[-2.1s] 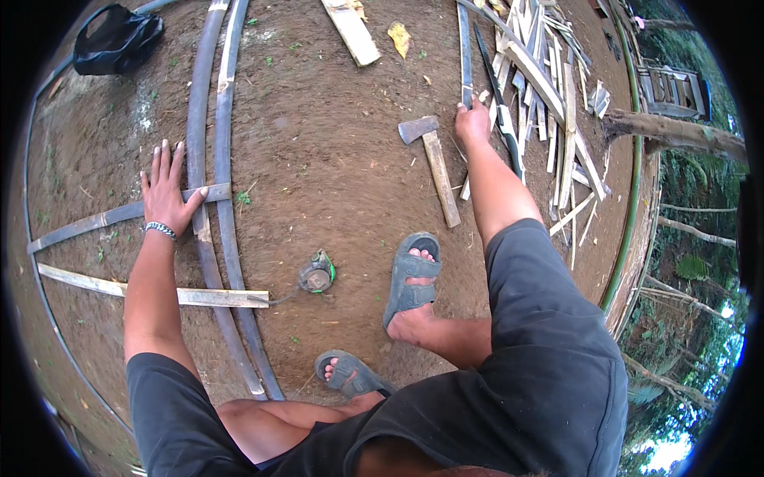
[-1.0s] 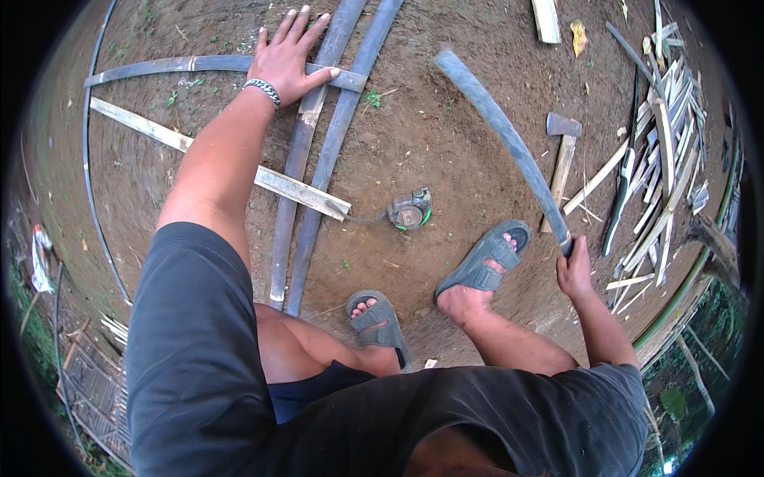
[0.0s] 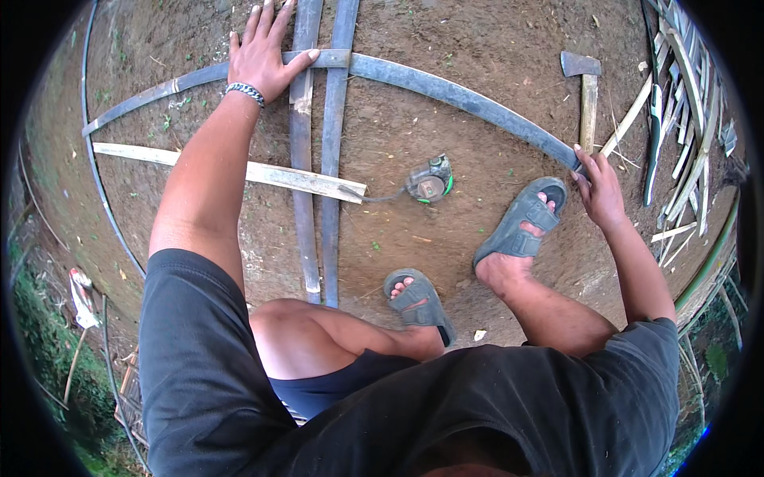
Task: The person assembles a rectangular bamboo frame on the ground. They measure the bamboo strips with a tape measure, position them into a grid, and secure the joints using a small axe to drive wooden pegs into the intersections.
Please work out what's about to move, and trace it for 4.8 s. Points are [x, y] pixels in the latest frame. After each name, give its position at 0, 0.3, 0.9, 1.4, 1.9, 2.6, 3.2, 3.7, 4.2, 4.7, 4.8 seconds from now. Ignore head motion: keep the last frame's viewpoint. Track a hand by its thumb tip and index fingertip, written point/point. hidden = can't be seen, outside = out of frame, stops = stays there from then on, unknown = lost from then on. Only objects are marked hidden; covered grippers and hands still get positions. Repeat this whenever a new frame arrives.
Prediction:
small axe with wooden handle: [589, 101] [589, 101] [589, 101] [589, 101] [589, 101] [608, 88] [447, 72] [397, 59] [386, 67] [395, 46] [454, 77]
short dark bamboo strip: [477, 104] [479, 94] [479, 93] [475, 89] [454, 85] stops
long dark bamboo strip: [181, 83] [180, 83] [180, 84] [182, 83] [180, 83] [185, 83] [189, 83] [227, 74] [218, 75] [210, 77] [209, 77]
right hand: [578, 175]/[577, 146] [582, 159]/[578, 130] [580, 154]/[576, 124] [577, 144]/[574, 115] [555, 96]/[569, 70] [613, 112]/[628, 101] [472, 116]/[468, 88] [432, 101]/[416, 64] [436, 96]/[423, 60] [431, 87]/[419, 53] [428, 89]/[417, 60]

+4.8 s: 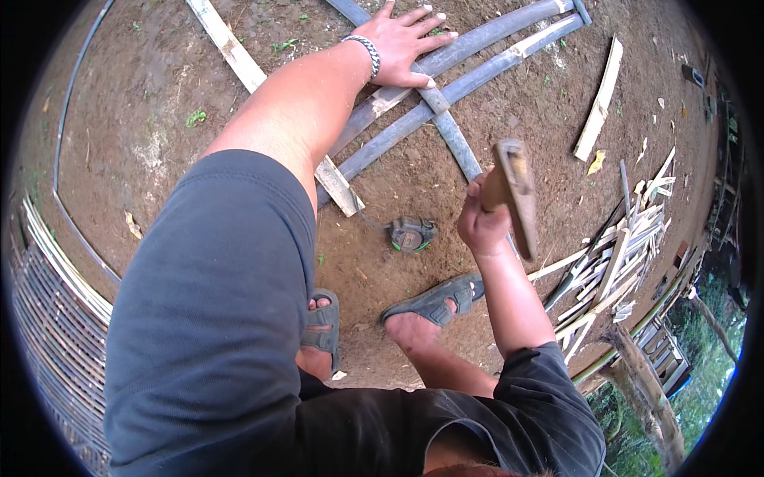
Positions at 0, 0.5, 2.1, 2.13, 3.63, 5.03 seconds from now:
small axe with wooden handle: [500, 187] [467, 135] [539, 189] stops
short dark bamboo strip: [467, 161] [467, 161] [460, 146] [455, 138] [484, 188] [484, 188]
long bamboo strip, pale on one side and dark on the other: [248, 74] [248, 74] [248, 74] [248, 74] [228, 77] [137, 101]
long dark bamboo strip: [340, 6] [335, 0] outside stops
right hand: [466, 175]/[477, 152] [467, 170]/[473, 160] [443, 141]/[459, 112] [437, 136]/[451, 107] [421, 261]/[401, 232] [406, 237]/[397, 203]

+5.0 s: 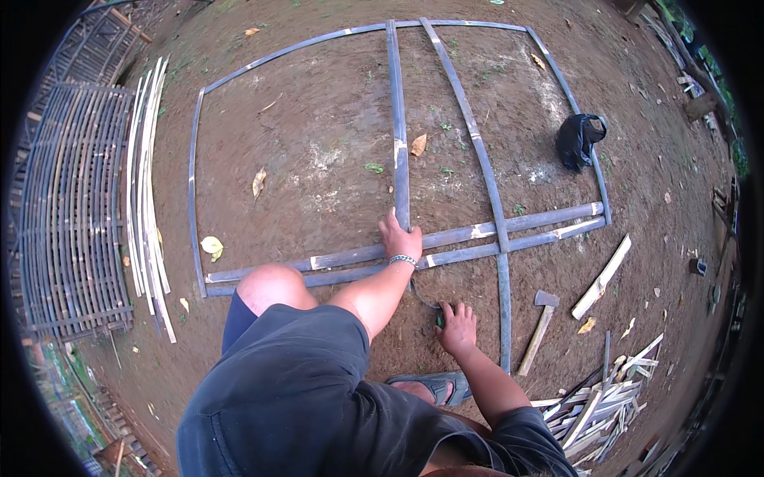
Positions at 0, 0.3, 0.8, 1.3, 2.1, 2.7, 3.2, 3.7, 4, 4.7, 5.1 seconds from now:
green tape measure: [442, 318] [442, 317] [444, 318] [443, 317] [442, 320] [442, 318] [443, 319] [443, 318] [444, 318] [400, 420] [334, 447]
long bamboo strip, pale on one side and dark on the other: [399, 134] [384, 135] [384, 140] [373, 142] [372, 141] [372, 145] [370, 145] [366, 141] [367, 144] [352, 133] [352, 133]
left hand: [414, 228]/[390, 209] [407, 218]/[382, 200] [403, 215]/[380, 198] [395, 218]/[371, 200] [395, 217]/[371, 201] [391, 211]/[370, 195] [393, 216]/[368, 200] [392, 217]/[364, 202] [407, 218]/[379, 199] [431, 405]/[421, 395] [363, 466]/[376, 430]
right hand: [438, 329]/[445, 302] [439, 328]/[446, 302] [440, 330]/[449, 303] [440, 329]/[447, 302] [440, 329]/[447, 302] [441, 328]/[447, 300] [440, 327]/[446, 299] [440, 330]/[452, 301] [441, 332]/[454, 303] [394, 427]/[427, 377] [354, 445]/[375, 400]

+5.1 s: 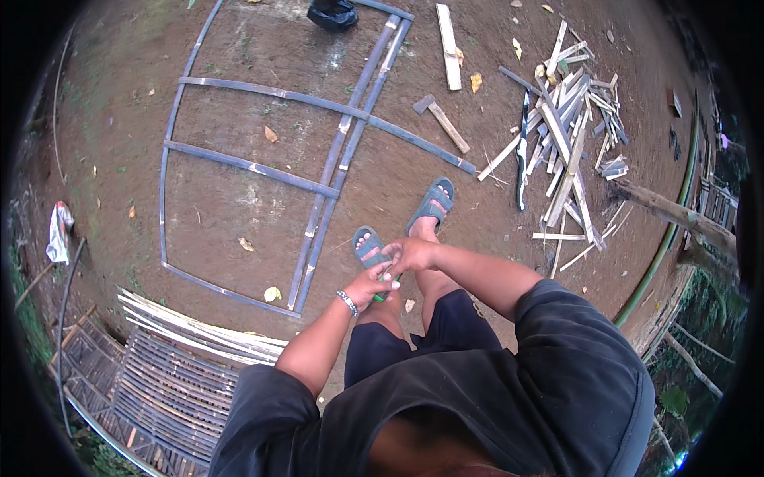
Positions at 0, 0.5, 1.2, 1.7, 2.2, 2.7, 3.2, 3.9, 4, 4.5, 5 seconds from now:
small axe with wooden handle: [442, 119] [442, 119] [440, 119] [452, 167] [348, 154] [352, 17] [375, 8] [375, 6] outside [234, 52] [254, 43]
green tape measure: [382, 287] [332, 290] [332, 224] [266, 223] [125, 225] [142, 151] [191, 131] [199, 138] [198, 136] [203, 137] [206, 132]
left hand: [398, 283]/[398, 264] [347, 274]/[349, 274] [335, 210]/[341, 216] [272, 209]/[277, 214] [126, 209]/[128, 210] [145, 137]/[150, 140] [195, 118]/[199, 121] [202, 126]/[206, 128] [200, 125]/[205, 127] [204, 127]/[210, 127] [207, 120]/[213, 121]
right hand: [387, 279]/[383, 252] [387, 181]/[379, 161] [452, 131]/[456, 128] [445, 175]/[455, 175] [340, 164]/[345, 170] [341, 24]/[349, 27] [370, 15]/[379, 17] [367, 13]/[376, 15] [354, 2]/[364, 5] [229, 60]/[239, 58] [253, 49]/[255, 35]

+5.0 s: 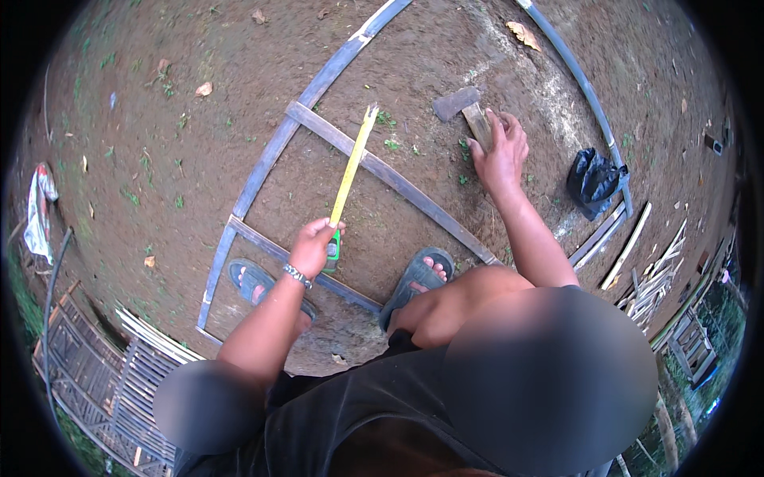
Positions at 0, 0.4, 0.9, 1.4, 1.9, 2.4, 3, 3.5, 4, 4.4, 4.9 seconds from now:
green tape measure: [331, 249] [343, 234] [299, 217] [293, 190] [282, 188] [279, 184] [286, 188] stops
long dark bamboo strip: [418, 199] [418, 199] [418, 199] [418, 199] [418, 199] [418, 199] [420, 187] stops
left hand: [335, 225]/[343, 227] [349, 207]/[356, 210] [306, 186]/[314, 194] [304, 160]/[311, 167] [294, 158]/[300, 168] [291, 145]/[292, 160] [291, 146]/[291, 156] [287, 145]/[289, 153] [288, 148]/[288, 155] stops
right hand: [472, 138]/[489, 115] [378, 131]/[385, 148] outside outside outside [362, 81]/[368, 65] [348, 142]/[347, 109] stops

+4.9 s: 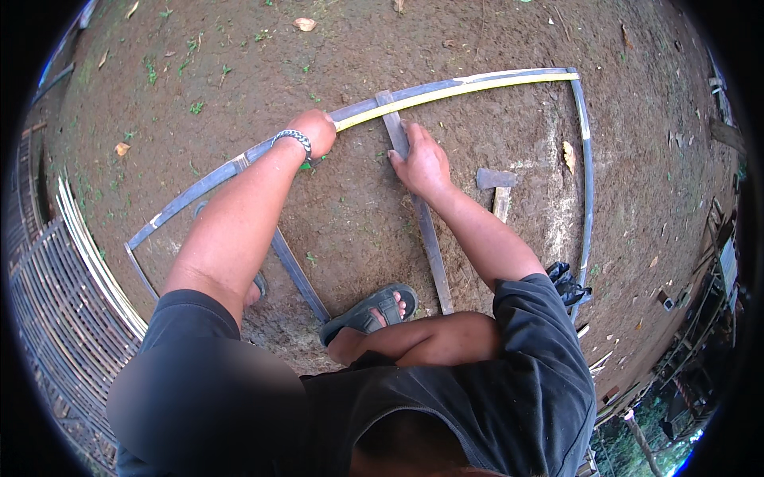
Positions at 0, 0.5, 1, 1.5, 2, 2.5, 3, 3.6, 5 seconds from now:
green tape measure: [309, 162] [310, 162] [321, 163] [321, 263] [359, 254] [355, 262] stops
long dark bamboo strip: [427, 227] [427, 227] [426, 227] [425, 226] [423, 232] [424, 245] [424, 226] [429, 236] [450, 306]
left hand: [331, 132]/[323, 135] [330, 130]/[323, 134] [343, 133]/[334, 146] [345, 252]/[328, 224] [365, 265]/[358, 225] [377, 161]/[393, 115] [373, 168]/[393, 120] [378, 166]/[395, 122] [389, 127]/[384, 124]
right hand: [394, 153]/[406, 124] [396, 152]/[407, 125] [392, 154]/[404, 127] [392, 157]/[405, 126] [386, 156]/[401, 124] [385, 155]/[400, 128] [446, 180]/[452, 178] [452, 178]/[454, 176] [392, 133]/[413, 113]

